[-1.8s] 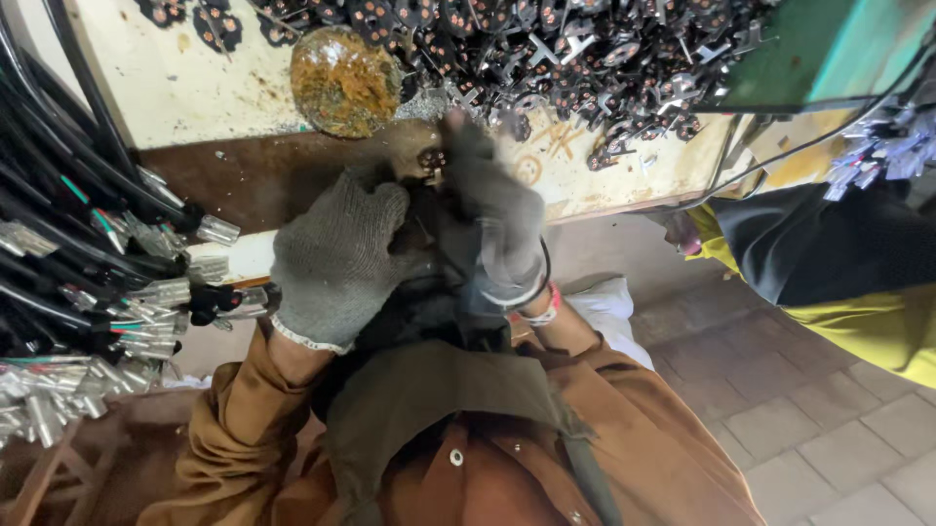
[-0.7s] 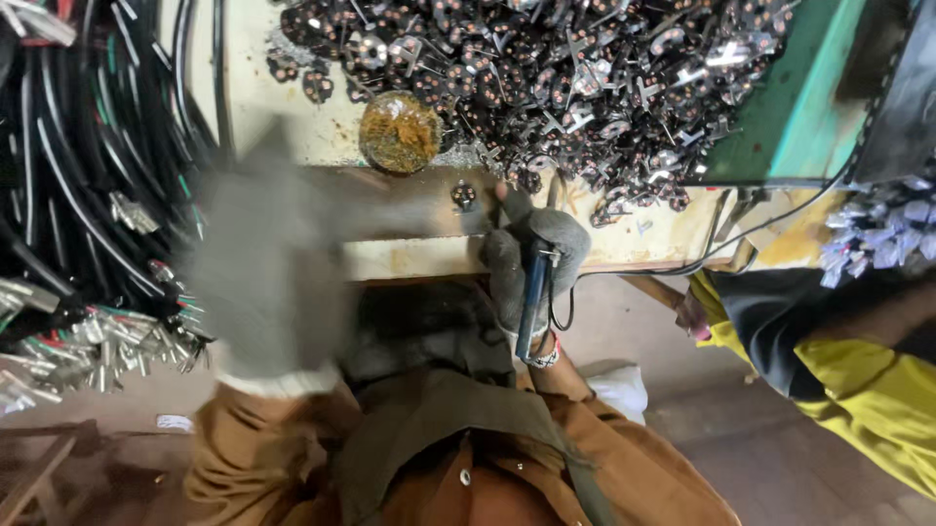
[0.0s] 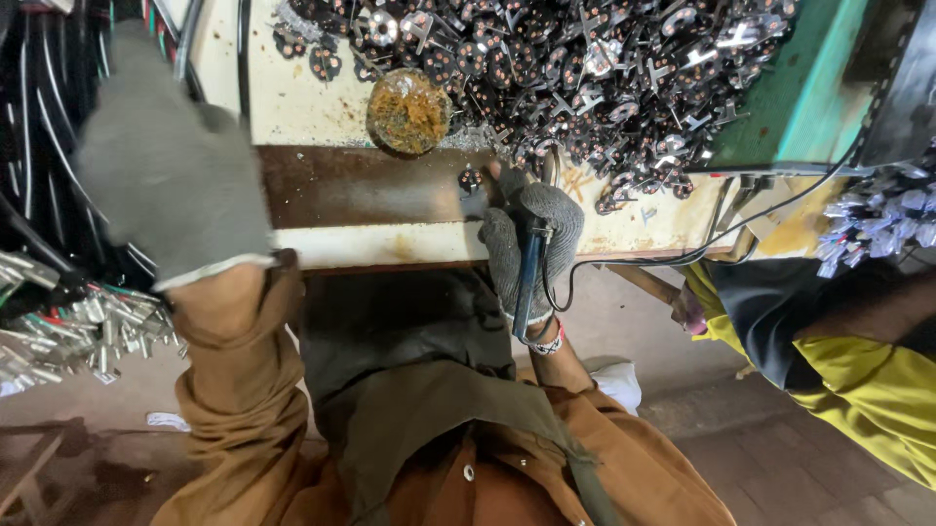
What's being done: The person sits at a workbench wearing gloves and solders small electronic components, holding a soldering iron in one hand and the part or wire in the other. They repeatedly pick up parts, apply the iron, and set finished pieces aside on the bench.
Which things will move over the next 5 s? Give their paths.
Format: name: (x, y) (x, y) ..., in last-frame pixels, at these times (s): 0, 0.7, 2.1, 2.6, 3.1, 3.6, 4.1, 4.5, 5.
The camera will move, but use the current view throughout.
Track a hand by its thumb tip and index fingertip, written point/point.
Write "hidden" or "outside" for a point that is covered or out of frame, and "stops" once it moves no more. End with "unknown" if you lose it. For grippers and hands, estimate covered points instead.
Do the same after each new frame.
blue-handled soldering iron: (535, 248) (523, 301) (518, 273) (512, 276) (516, 287) (526, 269) (527, 276) (505, 251) (491, 260)
black cable with colored wires: (187, 51) (417, 280) (413, 258) (417, 263) (422, 270) (428, 263) (432, 267) (346, 161) (396, 221)
left hand: (230, 100)/(177, 58) (420, 310)/(423, 268) (408, 262)/(411, 249) (413, 269)/(411, 254) (420, 271)/(428, 270) (429, 263)/(430, 255) (435, 265)/(430, 261) (361, 153)/(360, 145) (403, 220)/(401, 207)
right hand: (488, 214)/(510, 199) (493, 251)/(490, 227) (427, 264)/(437, 240) (424, 258)/(427, 245) (443, 280)/(466, 248) (449, 260)/(474, 245) (449, 267)/(468, 256) (457, 210)/(483, 194) (443, 229)/(480, 210)

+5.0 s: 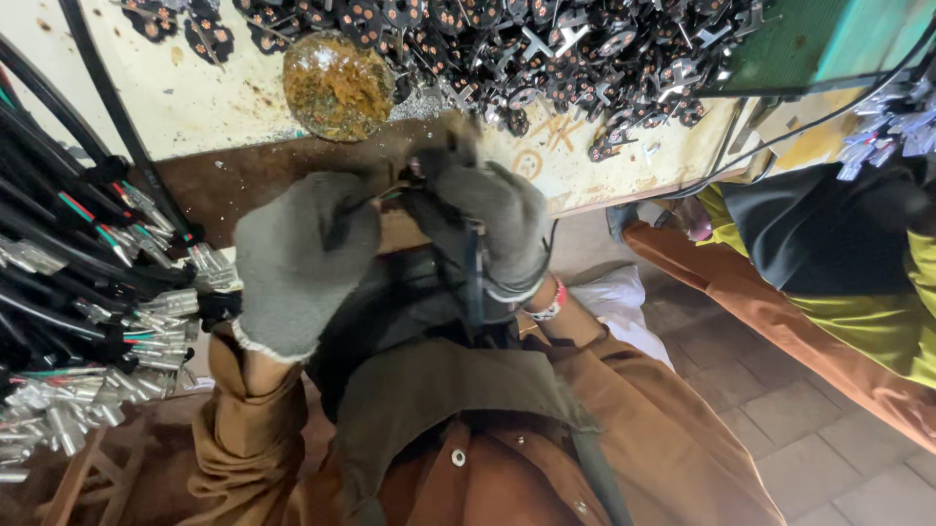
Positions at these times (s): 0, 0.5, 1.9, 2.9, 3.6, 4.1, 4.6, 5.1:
blue-handled soldering iron: (474, 234) (493, 255) (496, 251) (482, 247) (568, 267) (514, 166) (529, 211) (503, 210)
black cable with colored wires: (358, 207) (377, 205) (388, 204) (390, 198) (367, 211) (357, 210) stops
small black contact disc: (414, 175) (403, 177) (405, 174) (406, 173) (385, 184) (375, 185) stops
small black contact disc: hidden hidden hidden hidden hidden (478, 88) (469, 138) (452, 167)
left hand: (366, 205)/(361, 190) (386, 196)/(385, 190) (400, 203)/(395, 189) (405, 202)/(396, 184) (381, 204)/(371, 202) (375, 204)/(365, 200) stops
right hand: (415, 203)/(453, 182) (461, 242)/(469, 221) (453, 233)/(459, 213) (447, 229)/(455, 220) (517, 232)/(507, 215) (465, 120)/(491, 114) (463, 167)/(513, 168) (426, 191)/(484, 164)

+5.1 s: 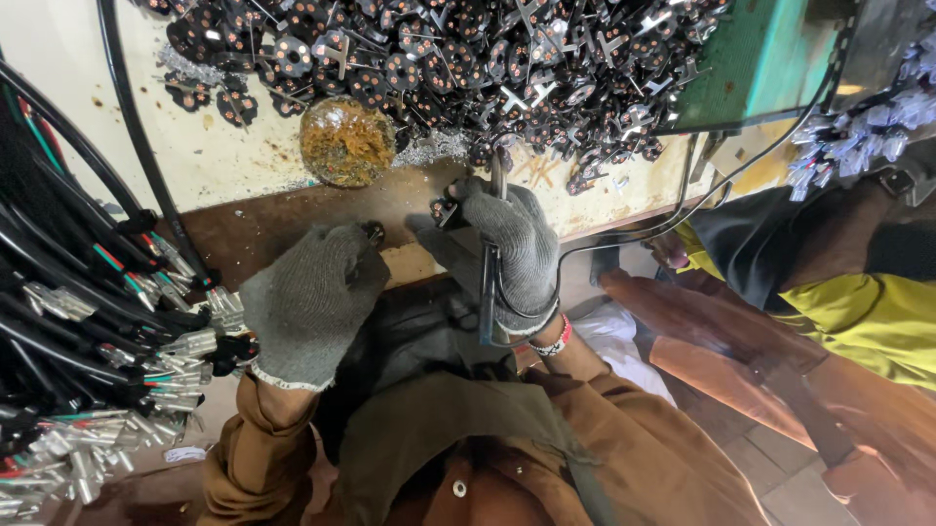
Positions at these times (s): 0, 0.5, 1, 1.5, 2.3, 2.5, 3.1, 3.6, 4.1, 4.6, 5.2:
blue-handled soldering iron: (491, 245) (472, 270) (570, 287) (488, 273) (479, 277) (483, 294) (495, 266) (505, 271) (500, 268) (479, 267) (479, 263)
black cable with colored wires: (355, 257) (357, 260) (388, 263) (387, 266) (382, 272) (384, 274) (399, 278) (407, 275) (276, 204) (342, 275) (277, 216)
small black contact disc: (371, 232) (372, 236) (402, 238) (403, 241) (400, 251) (404, 247) (384, 236) (404, 242) (218, 136) (334, 229) (248, 154)
small black contact disc: (443, 210) (431, 183) (418, 199) (418, 199) (418, 199) (418, 199) (418, 199) (418, 199) (438, 210) (421, 203) hidden
left hand: (366, 251)/(362, 245) (371, 262)/(366, 249) (396, 252)/(388, 253) (399, 255)/(391, 251) (382, 276)/(376, 257) (374, 276)/(366, 253) (399, 285)/(398, 280) (407, 278)/(407, 279) (293, 197)/(285, 193) (361, 279)/(351, 269) (305, 200)/(294, 205)
right hand: (420, 233)/(472, 205) (456, 248)/(434, 221) (498, 274)/(485, 254) (438, 255)/(449, 256) (420, 276)/(453, 244) (425, 283)/(427, 268) (416, 277)/(427, 258) (429, 271)/(442, 260) (444, 243)/(477, 223) (434, 253)/(460, 247) (428, 259)/(451, 241)

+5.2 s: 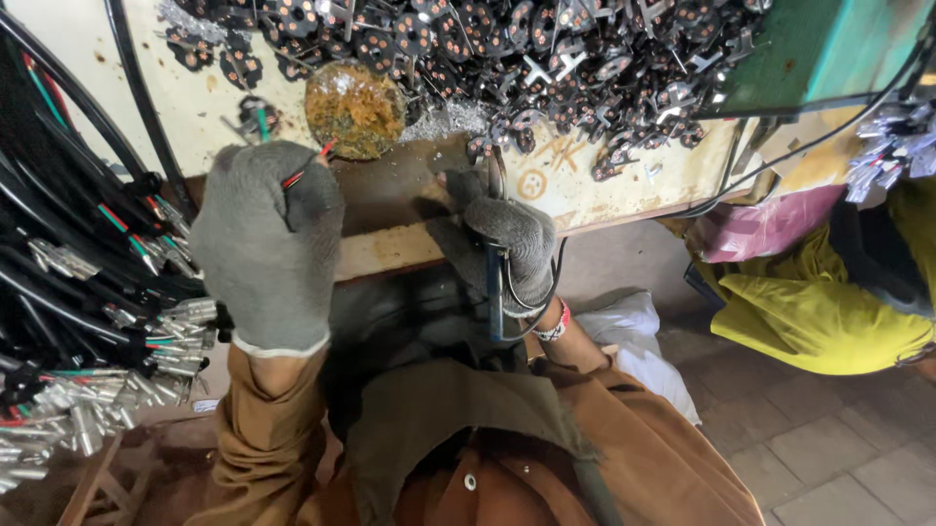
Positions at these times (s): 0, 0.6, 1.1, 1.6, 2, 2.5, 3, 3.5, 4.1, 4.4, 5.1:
blue-handled soldering iron: (496, 245) (493, 248) (477, 262) (480, 255) (479, 253) (502, 254) (487, 284) stops
black cable with colored wires: (285, 184) (320, 197) (389, 248) (400, 250) (393, 227) (393, 225) (396, 227) (398, 230) (398, 228) (399, 227) (406, 236)
small black contact disc: (257, 117) (283, 140) hidden hidden hidden hidden hidden hidden hidden hidden hidden
left hand: (315, 169)/(303, 173) (338, 201)/(331, 186) (409, 256)/(412, 236) (419, 251)/(410, 237) (410, 226)/(398, 214) (400, 213)/(398, 209) (410, 231)/(403, 222) (412, 243)/(407, 232) (417, 239)/(408, 219) (415, 232)/(408, 222) (415, 253)/(411, 230)
right hand: (443, 238)/(467, 221) (445, 241)/(469, 221) (440, 236)/(441, 211) (443, 241)/(457, 212) (434, 245)/(454, 210) (448, 250)/(460, 231) (456, 285)/(460, 261) (461, 287)/(463, 266) (458, 290)/(466, 278) (464, 274)/(469, 271) (460, 272)/(472, 275)

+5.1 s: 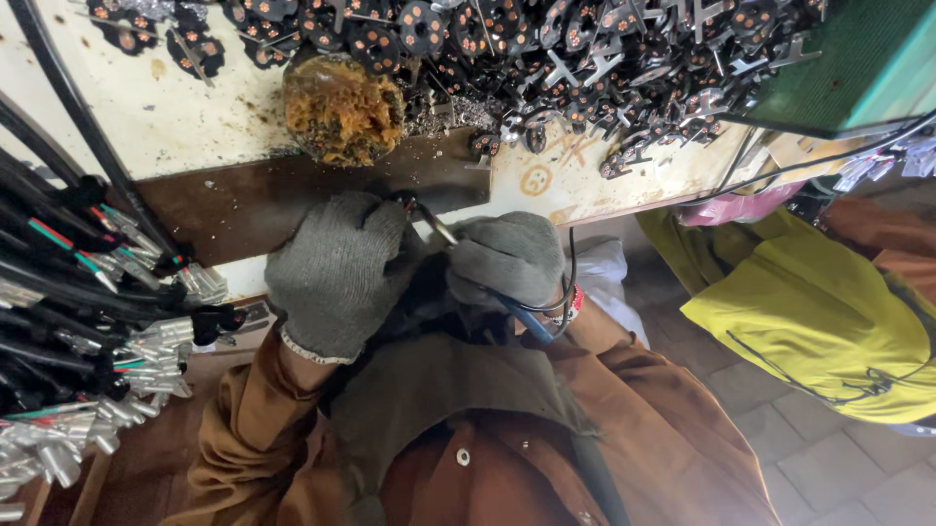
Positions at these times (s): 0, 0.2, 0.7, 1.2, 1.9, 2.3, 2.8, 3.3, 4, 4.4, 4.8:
blue-handled soldering iron: (480, 270) (478, 272) (518, 234) (506, 209) (557, 282) (474, 246) (506, 244) (512, 230) (493, 242) (520, 260) (494, 268)
black cable with colored wires: (393, 218) (393, 218) (363, 211) (365, 222) (404, 219) (403, 224) (406, 251) (402, 230) (405, 211) stops
small black contact disc: hidden hidden hidden hidden hidden hidden hidden (434, 237) (416, 183) (420, 189) (418, 193)
small black contact disc: (405, 200) (403, 199) (376, 190) (377, 199) (417, 195) (421, 215) (425, 241) (433, 222) hidden hidden hidden
small black contact disc: (484, 145) (484, 145) (484, 145) (460, 123) (458, 168) stops
left hand: (402, 235)/(399, 212) (410, 234)/(396, 216) (364, 214)/(354, 214) (370, 224)/(373, 207) (414, 222)/(402, 218) (429, 235)/(399, 221) (433, 269)/(403, 250) (382, 241)/(398, 214) (406, 223)/(412, 199) (414, 224)/(422, 193) (412, 218)/(412, 204)
right hand: (452, 261)/(464, 261) (459, 251)/(467, 263) (477, 230)/(492, 223) (448, 151)/(458, 166) (483, 252)/(492, 256) (436, 219)/(444, 212) (453, 255)/(487, 202) (452, 241)/(481, 206) (435, 215)/(466, 197) (491, 271)/(496, 247) (461, 270)/(472, 243)

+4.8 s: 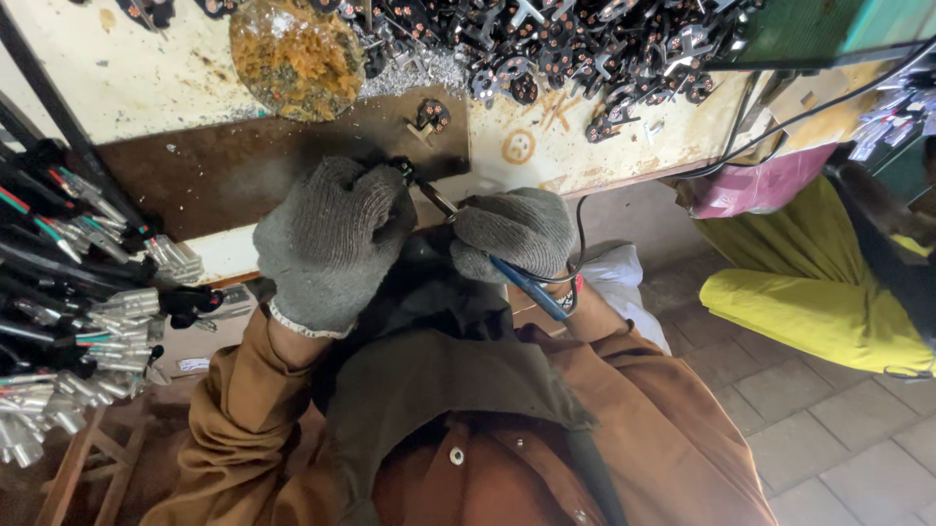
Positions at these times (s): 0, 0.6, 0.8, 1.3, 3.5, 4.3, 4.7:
blue-handled soldering iron: (487, 251) (553, 219) (556, 216) (551, 207) (557, 175) (523, 212) (461, 238)
black cable with colored wires: hidden hidden hidden hidden hidden (355, 263) (367, 244)
left hand: (397, 197)/(394, 182) (399, 190)/(399, 179) (392, 204)/(403, 170) (391, 229)/(395, 161) unknown
right hand: (453, 256)/(462, 226) (548, 171)/(517, 167) (539, 224)/(506, 193) (531, 192)/(530, 163) (501, 141)/(531, 94) (498, 174)/(498, 148) (439, 192)/(439, 181)

